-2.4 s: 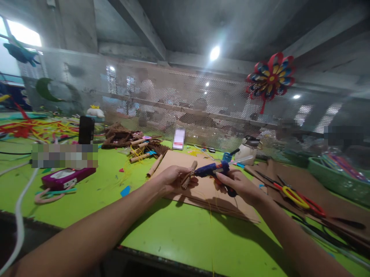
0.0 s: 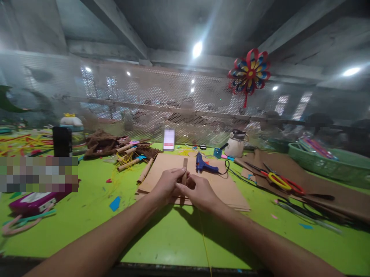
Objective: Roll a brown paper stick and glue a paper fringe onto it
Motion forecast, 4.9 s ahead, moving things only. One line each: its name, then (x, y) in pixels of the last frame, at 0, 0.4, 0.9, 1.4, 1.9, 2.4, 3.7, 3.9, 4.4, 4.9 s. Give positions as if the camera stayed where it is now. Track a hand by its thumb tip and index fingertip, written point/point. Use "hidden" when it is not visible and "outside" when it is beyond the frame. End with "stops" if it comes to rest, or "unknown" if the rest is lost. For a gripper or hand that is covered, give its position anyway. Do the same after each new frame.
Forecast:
brown paper stick with fringe: (184, 174) (184, 173) (184, 175) (183, 177) (185, 177) (184, 177) (181, 178) (182, 178) (186, 184) (182, 179)
long yellow string: (203, 235) (203, 233) (203, 234) (205, 237) (206, 239) (206, 240) stops
left hand: (188, 169)/(190, 174) (188, 169)/(190, 173) (186, 170)/(188, 174) (187, 171)/(184, 176) (188, 172)/(186, 177) (187, 172)/(184, 177) (182, 165)/(182, 168) (184, 165)/(183, 169) (190, 170)/(187, 175) (184, 168)/(183, 171)
right hand: (178, 186)/(184, 189) (180, 185)/(186, 189) (181, 186)/(188, 190) (181, 188)/(185, 190) (183, 183)/(188, 190) (183, 184)/(187, 190) (180, 194)/(184, 194) (180, 190)/(183, 191) (184, 179)/(186, 191) (180, 187)/(182, 196)

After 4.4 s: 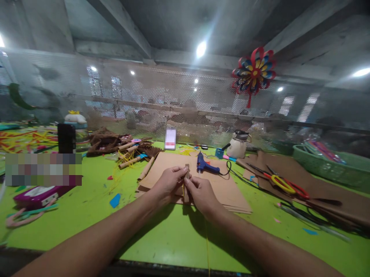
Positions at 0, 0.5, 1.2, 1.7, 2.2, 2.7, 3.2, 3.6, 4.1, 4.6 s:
brown paper stick with fringe: (186, 183) (182, 178) (180, 179) (180, 176) (169, 175) (177, 190) (185, 191) (188, 187) (189, 188) (183, 181)
long yellow string: (207, 240) (207, 242) (208, 247) (204, 241) (200, 235) (201, 238) (201, 237) (203, 237) (203, 238) (201, 223)
left hand: (190, 169)/(188, 175) (184, 168)/(183, 170) (182, 162)/(181, 167) unknown
right hand: (184, 179)/(186, 191) (180, 186)/(182, 195) (183, 191)/(182, 197) (183, 189)/(185, 197) (195, 176)/(195, 183) (193, 179)/(191, 171) (198, 175)/(199, 178) (201, 172)/(200, 174) (199, 171)/(201, 176) (215, 164)/(211, 158)

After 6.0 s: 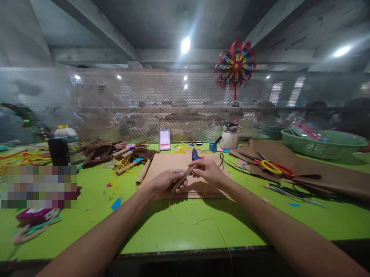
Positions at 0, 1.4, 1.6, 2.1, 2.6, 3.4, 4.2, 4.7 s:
brown paper stick with fringe: (182, 179) (181, 177) (181, 178) (181, 180) (180, 178) (185, 178) (184, 169) (178, 162)
long yellow string: (205, 220) (208, 217) (209, 216) (209, 215) (209, 216) (211, 214) (218, 231) hidden
left hand: (186, 173)/(191, 177) (187, 174)/(189, 178) (187, 174)/(189, 178) (189, 175)/(192, 178) (188, 174)/(190, 177) (193, 180)/(197, 176) (178, 162)/(180, 163) (183, 162)/(190, 164)
right hand: (193, 171)/(188, 167) (194, 175)/(190, 175) (195, 176)/(189, 177) (196, 175)/(189, 177) (193, 176)/(187, 176) (194, 172)/(193, 172) (197, 168)/(197, 167) (185, 166)/(191, 169)

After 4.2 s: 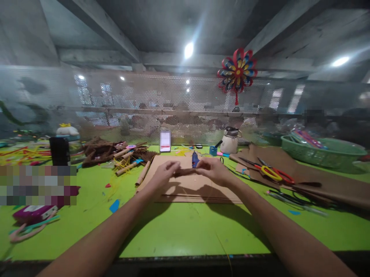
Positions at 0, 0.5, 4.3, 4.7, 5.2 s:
brown paper stick with fringe: (184, 172) (179, 165) (181, 177) (172, 177) (174, 176)
long yellow string: (217, 237) hidden hidden hidden (212, 231)
yellow string: hidden hidden (186, 143) (182, 127) (175, 207)
left hand: (179, 164)/(181, 165) (184, 165)/(190, 167) (181, 181)/(183, 183) (175, 179)/(177, 178) (180, 179)/(178, 181)
right hand: (197, 171)/(198, 171) (185, 169)/(191, 173) (182, 136)/(183, 137) (178, 121)/(178, 122) (171, 201)/(169, 204)

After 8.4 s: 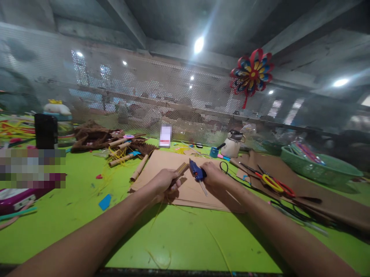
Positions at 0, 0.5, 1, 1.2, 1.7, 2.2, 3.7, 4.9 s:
blue hot glue gun: (197, 172) (222, 155) (211, 173) (205, 182) stops
brown paper stick with fringe: (179, 173) (179, 168) (173, 163) (182, 165) (188, 159) (182, 148) (168, 143) (162, 144)
yellow string: (157, 215) (156, 213) (156, 208) (159, 209) (159, 208) (195, 150) (167, 187) (166, 222)
left hand: (182, 175)/(177, 184) (181, 170)/(185, 174) (176, 164)/(180, 165) (183, 165)/(188, 169) (183, 163)/(190, 167) (178, 154)/(185, 158) (167, 148)/(171, 146) (161, 148)/(163, 146)
right hand: (202, 179)/(202, 174) (224, 162)/(221, 159) unknown

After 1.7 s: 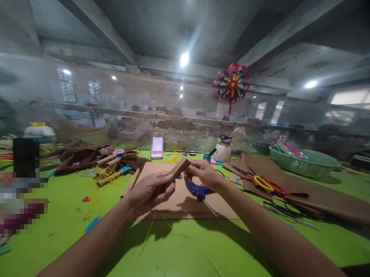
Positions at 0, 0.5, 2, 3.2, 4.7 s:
brown paper stick with fringe: (177, 171) (169, 161) (157, 157) (150, 158) (169, 178)
yellow string: (150, 227) (182, 162) (158, 202) (159, 240) (175, 217)
left hand: (173, 176)/(180, 178) (165, 168)/(173, 171) (156, 162)/(159, 160) (150, 163)/(152, 161) (172, 180)/(173, 188)
right hand: (186, 166)/(186, 177) (190, 167)/(184, 171) (184, 177)/(182, 182) (195, 146)/(195, 145) (203, 196)/(203, 194)

